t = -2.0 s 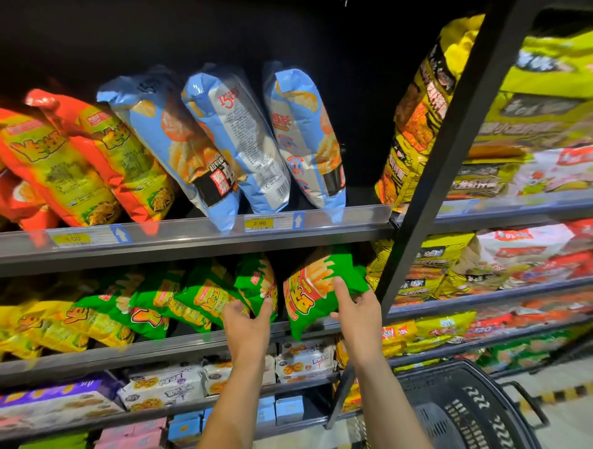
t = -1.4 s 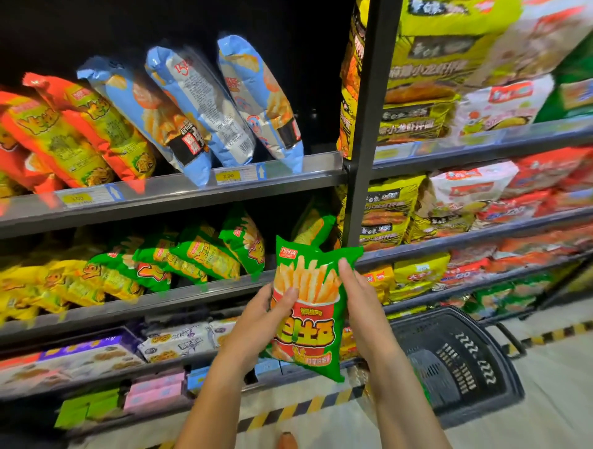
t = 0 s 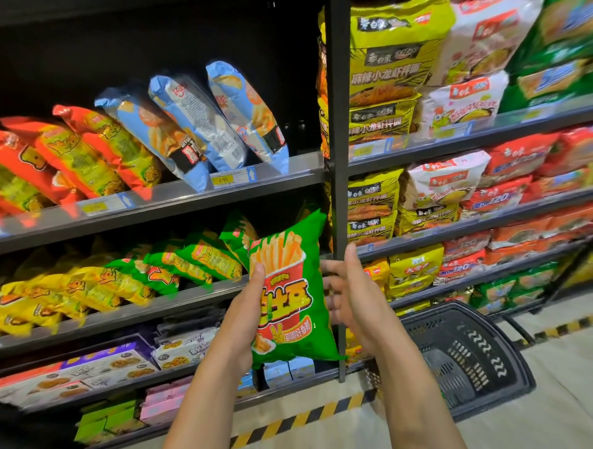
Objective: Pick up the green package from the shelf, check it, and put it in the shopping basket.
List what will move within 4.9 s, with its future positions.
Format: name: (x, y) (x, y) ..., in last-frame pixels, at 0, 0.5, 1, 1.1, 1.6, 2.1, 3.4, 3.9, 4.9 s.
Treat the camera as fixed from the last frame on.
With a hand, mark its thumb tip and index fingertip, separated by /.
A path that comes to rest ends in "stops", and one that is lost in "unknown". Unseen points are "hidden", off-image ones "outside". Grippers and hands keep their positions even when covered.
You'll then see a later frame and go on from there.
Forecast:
green bag of potato sticks: (289, 292) (306, 291) (318, 277) (316, 284) (317, 286) (312, 274) (329, 264) (330, 272) (318, 261)
left hand: (264, 265)/(288, 276) (288, 267)/(294, 264) (307, 292)/(293, 262) (300, 284)/(295, 261) (301, 260)/(299, 263) (315, 267)/(312, 253) (308, 285)/(298, 258) (299, 250)/(311, 258) (299, 262)/(306, 255)
right hand: (347, 246)/(309, 265) (312, 290)/(309, 278) (324, 292)/(322, 272) (326, 278)/(318, 273) (331, 257)/(313, 269) (316, 263)/(316, 254) (339, 290)/(340, 259) (344, 265)/(334, 264) (348, 250)/(333, 258)

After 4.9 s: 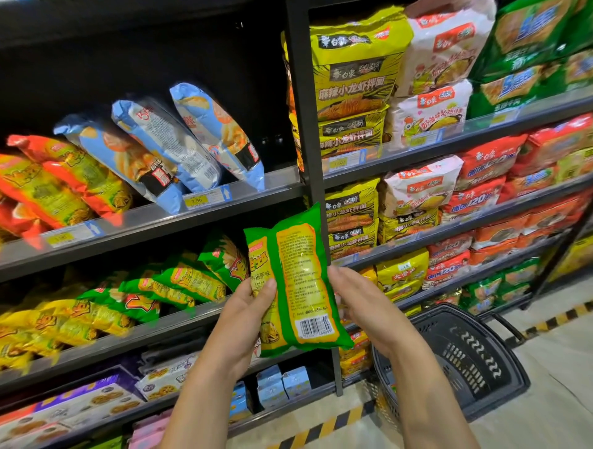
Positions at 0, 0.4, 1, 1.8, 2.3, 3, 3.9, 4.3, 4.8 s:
green bag of potato sticks: (293, 282) (283, 293) (236, 271) (247, 247) (252, 257) (247, 251) (241, 241) stops
green bag of potato sticks: (288, 223) (288, 223) (288, 223) (279, 233) (277, 235) (276, 226) (286, 293) (234, 303) (192, 333)
left hand: (275, 283)/(283, 274) (278, 312)/(273, 288) (243, 267)/(220, 269) (255, 241)/(236, 248) (259, 249)/(238, 261) (251, 258)/(237, 268) (283, 307)/(276, 295) (215, 294)/(237, 292) (170, 298)/(206, 295)
right hand: (324, 268)/(311, 275) (310, 297)/(310, 278) (285, 265)/(300, 256) (279, 248)/(305, 249) (288, 251)/(293, 264) (286, 244)/(297, 245) (306, 274)/(297, 279) (265, 280)/(264, 283) (227, 300)/(237, 298)

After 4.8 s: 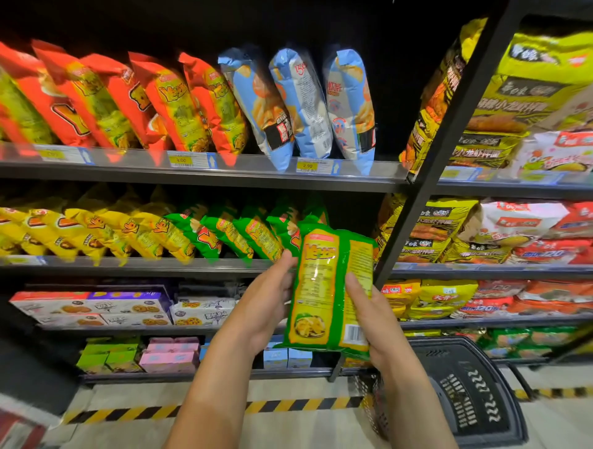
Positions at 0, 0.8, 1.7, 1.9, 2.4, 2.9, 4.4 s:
green bag of potato sticks: (331, 291) (302, 289) (323, 290) (315, 289) (322, 285) (314, 269) (332, 268)
left hand: (291, 251)/(311, 257) (285, 254)/(292, 259) (310, 272)/(309, 264) (304, 257)/(299, 266) (301, 257)/(282, 238) (336, 264)/(324, 245) (312, 291)/(300, 252)
right hand: (343, 270)/(334, 269) (317, 280)/(306, 281) (338, 272)/(327, 276) (339, 261)/(321, 276) (336, 270)/(328, 268) (343, 255)/(327, 246) (341, 299)/(354, 264)

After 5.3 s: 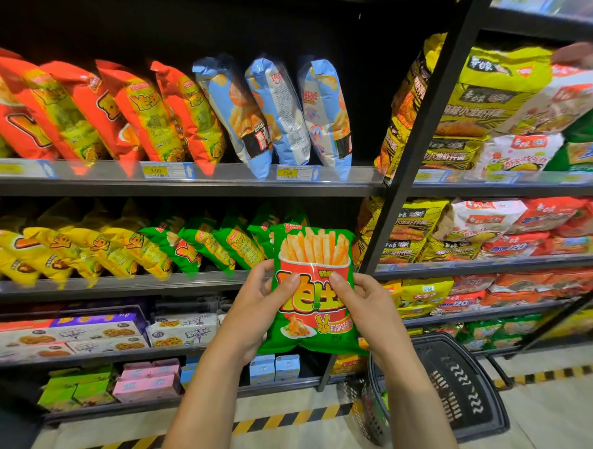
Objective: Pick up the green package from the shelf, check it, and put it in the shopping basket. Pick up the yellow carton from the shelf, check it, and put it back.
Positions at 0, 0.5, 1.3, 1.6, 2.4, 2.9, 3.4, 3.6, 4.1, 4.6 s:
green bag of potato sticks: (312, 290) (319, 285) (338, 253) (332, 242) (318, 240) (317, 233) (319, 238) (319, 238) (319, 238) hidden
left hand: (298, 277)/(289, 263) (321, 300)/(309, 267) (305, 243)/(281, 222) (304, 239)/(286, 223) (301, 237)/(285, 227) (297, 237)/(278, 221) (328, 270)/(313, 247) (378, 291)/(363, 266) (581, 358)/(558, 321) outside
right hand: (331, 275)/(334, 277) (312, 275)/(319, 274) (332, 245)/(347, 237) (327, 233)/(339, 221) (312, 238)/(312, 239) (310, 239)/(326, 235) (343, 274)/(360, 257) (395, 301)/(417, 283) outside outside

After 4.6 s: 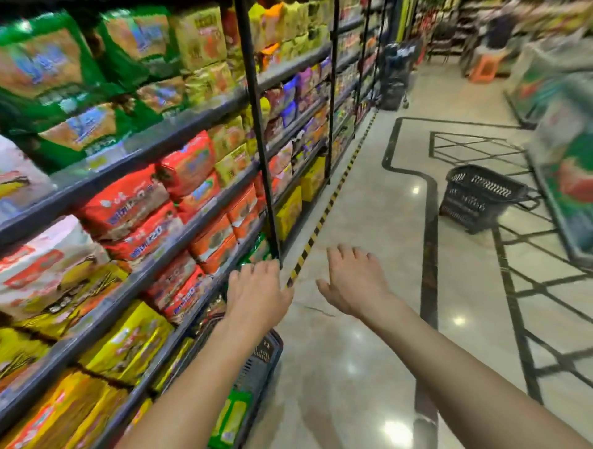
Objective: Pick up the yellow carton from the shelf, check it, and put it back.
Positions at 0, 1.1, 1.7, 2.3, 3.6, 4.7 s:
left hand: (293, 285)/(277, 264) (335, 157)/(327, 151) (331, 140)/(323, 141) (313, 151)/(303, 153) (290, 208)/(281, 218) (294, 214)/(292, 216)
right hand: (317, 276)/(332, 253) (347, 161)/(356, 154) (339, 139)/(341, 135) (320, 147)/(319, 144) (303, 192)/(303, 189) (307, 192)/(309, 191)

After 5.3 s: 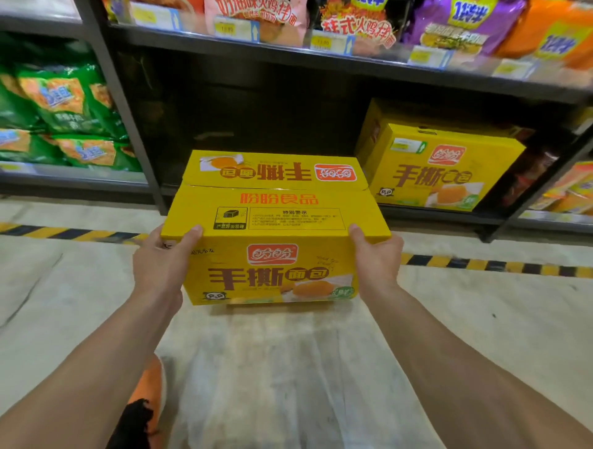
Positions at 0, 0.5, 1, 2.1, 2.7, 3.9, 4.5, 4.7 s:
yellow carton of bread: (274, 227) (286, 271) (288, 274) (313, 308) (304, 315) (299, 320) (280, 320) (297, 325)
left hand: (197, 221)/(189, 219) (217, 275)/(195, 269) (219, 272)/(212, 268) (251, 302)/(220, 292) (255, 316)/(242, 291) (255, 300)/(221, 281) (235, 296)/(174, 274) (239, 300)/(193, 289)
right hand: (354, 221)/(373, 228) (356, 274)/(379, 276) (359, 270)/(387, 273) (319, 324)/(326, 328) (362, 331)/(357, 337) (365, 349)/(364, 350) (380, 336)/(373, 352) (400, 340)/(422, 379)

